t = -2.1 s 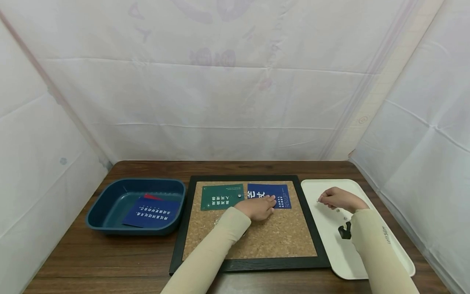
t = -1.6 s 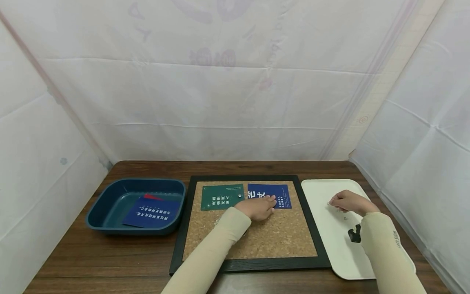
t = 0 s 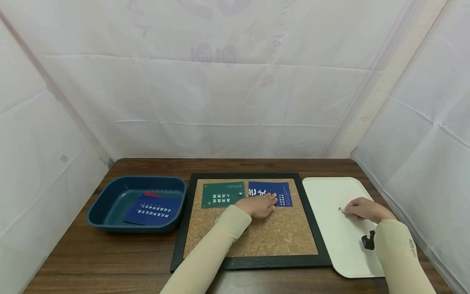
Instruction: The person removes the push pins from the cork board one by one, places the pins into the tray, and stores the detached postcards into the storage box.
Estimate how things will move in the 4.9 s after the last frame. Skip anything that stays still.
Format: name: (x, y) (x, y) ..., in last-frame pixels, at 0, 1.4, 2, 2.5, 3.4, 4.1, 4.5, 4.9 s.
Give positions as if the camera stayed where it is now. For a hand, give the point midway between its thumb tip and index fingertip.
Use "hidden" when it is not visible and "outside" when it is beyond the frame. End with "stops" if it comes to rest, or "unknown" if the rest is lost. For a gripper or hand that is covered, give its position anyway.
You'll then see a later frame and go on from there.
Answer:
right hand: (342, 214) (343, 216) (344, 210) (337, 201) (311, 189) (294, 186) (289, 187) (288, 188)

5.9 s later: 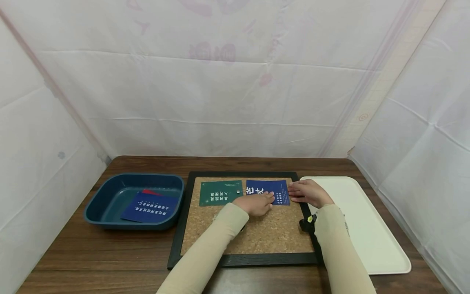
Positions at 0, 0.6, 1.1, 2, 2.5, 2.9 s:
right hand: (284, 187) (281, 190) (280, 197) stops

